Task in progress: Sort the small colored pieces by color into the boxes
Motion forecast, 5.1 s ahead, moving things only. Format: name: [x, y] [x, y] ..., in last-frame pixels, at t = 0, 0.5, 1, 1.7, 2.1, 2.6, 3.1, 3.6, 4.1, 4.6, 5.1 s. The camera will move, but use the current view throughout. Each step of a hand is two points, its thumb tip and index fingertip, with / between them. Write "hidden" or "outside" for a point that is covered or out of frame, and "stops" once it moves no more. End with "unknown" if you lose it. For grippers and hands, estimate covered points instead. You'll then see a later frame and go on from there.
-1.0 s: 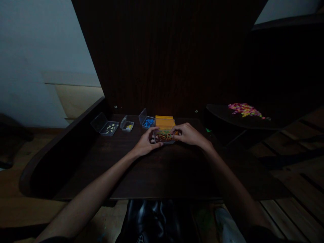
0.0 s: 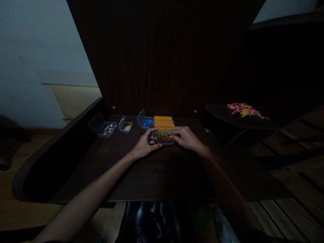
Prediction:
right hand: [170, 136]/[166, 137] [171, 137]/[169, 137] [172, 137]/[170, 137] [171, 137]/[169, 136] [172, 148]/[171, 147] [169, 162]/[168, 164] [167, 151]/[167, 151] [169, 135]/[167, 133] [169, 135]/[167, 134] [169, 136]/[165, 136] [170, 137]/[166, 137]

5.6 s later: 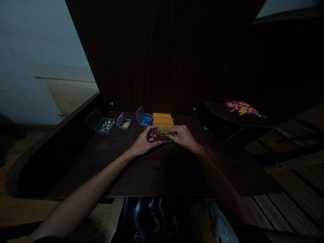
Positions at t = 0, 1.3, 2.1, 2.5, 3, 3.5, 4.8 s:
right hand: [168, 135]/[165, 135] [160, 157]/[158, 156] [165, 155]/[163, 154] [165, 160]/[164, 158] [163, 158]/[161, 158] [164, 153]/[163, 155] [166, 159]/[165, 158]

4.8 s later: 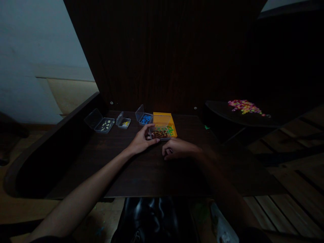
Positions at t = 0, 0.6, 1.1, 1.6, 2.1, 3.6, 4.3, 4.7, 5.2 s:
clear plastic box of brown pieces: [157, 133] [158, 133] [158, 133] [158, 133] [157, 132] [157, 132] [164, 138] stops
left hand: [160, 140]/[156, 126] [160, 140]/[156, 126] [160, 140]/[156, 126] [160, 140]/[156, 127] [159, 139]/[155, 125] [159, 140]/[155, 126] [164, 146]/[161, 131] stops
right hand: [166, 159]/[165, 158] [170, 155]/[166, 154] [167, 157]/[166, 156] [168, 156]/[165, 154] [166, 154]/[162, 154] [168, 150]/[166, 149] [168, 137]/[169, 134] stops

